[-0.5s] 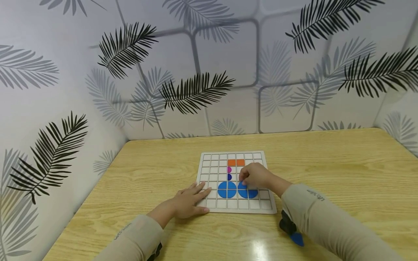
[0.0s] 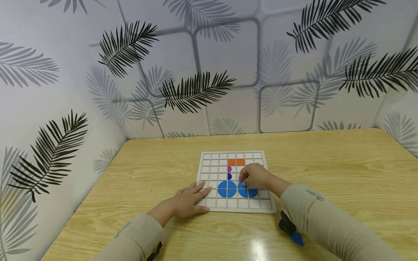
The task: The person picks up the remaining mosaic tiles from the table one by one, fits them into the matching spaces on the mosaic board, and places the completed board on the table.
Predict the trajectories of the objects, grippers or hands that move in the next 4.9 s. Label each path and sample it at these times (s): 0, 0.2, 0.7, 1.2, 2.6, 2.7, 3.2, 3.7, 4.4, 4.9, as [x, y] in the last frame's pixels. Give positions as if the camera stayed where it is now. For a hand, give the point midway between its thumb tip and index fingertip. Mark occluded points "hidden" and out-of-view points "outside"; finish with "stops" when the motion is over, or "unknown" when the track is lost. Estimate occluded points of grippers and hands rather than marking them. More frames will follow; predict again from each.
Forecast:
right hand: [240, 179] [239, 179] [240, 179] [245, 178] [272, 201] [274, 204] [285, 222] [289, 230] stops

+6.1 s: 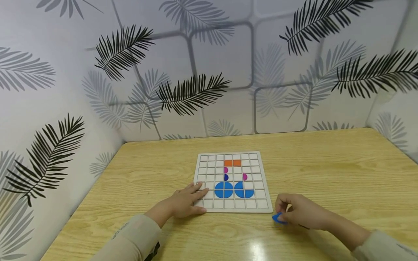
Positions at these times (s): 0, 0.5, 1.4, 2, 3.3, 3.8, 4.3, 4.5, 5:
blue quarter-circle tile: [279, 218] [267, 200] [254, 184] [251, 183] [248, 185] stops
right hand: [273, 209] [262, 191] [253, 176] [248, 175] [243, 178] [243, 179] [242, 179] [243, 179] [252, 183]

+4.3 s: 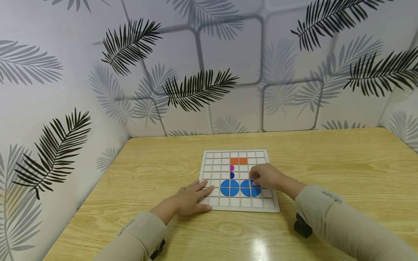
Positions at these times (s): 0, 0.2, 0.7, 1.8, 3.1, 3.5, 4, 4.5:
dark blue semicircle tile: [312, 225] [312, 225] [312, 225] [312, 225] [310, 227] [310, 227] [306, 225] [297, 213]
right hand: [249, 177] [250, 177] [259, 182] [292, 209] [303, 219] [304, 219] [301, 217] [290, 206]

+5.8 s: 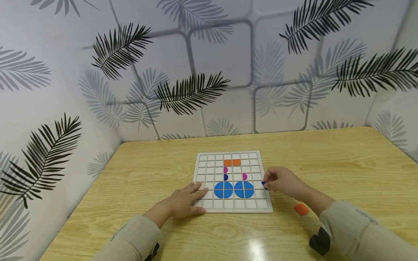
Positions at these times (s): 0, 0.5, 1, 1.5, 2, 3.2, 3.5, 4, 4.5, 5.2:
dark blue semicircle tile: [264, 184] [260, 177] [250, 170] [246, 168] stops
right hand: [261, 179] [257, 172] [247, 166] [243, 163] [242, 163] [249, 162] [255, 164] [264, 173] [276, 183] [287, 195]

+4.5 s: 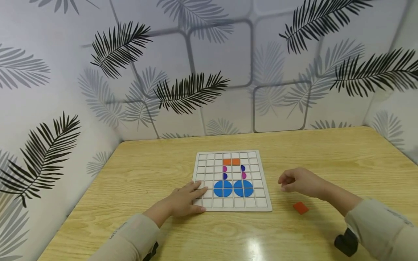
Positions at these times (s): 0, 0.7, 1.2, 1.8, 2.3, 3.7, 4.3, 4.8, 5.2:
orange square tile: [300, 208] [300, 208] [300, 208] [300, 209] [300, 208] [263, 178] [251, 164] [248, 160] [246, 160]
right hand: [275, 182] [286, 194] [292, 202] [292, 203] [292, 202] [260, 172] [251, 159] [246, 156] [245, 155]

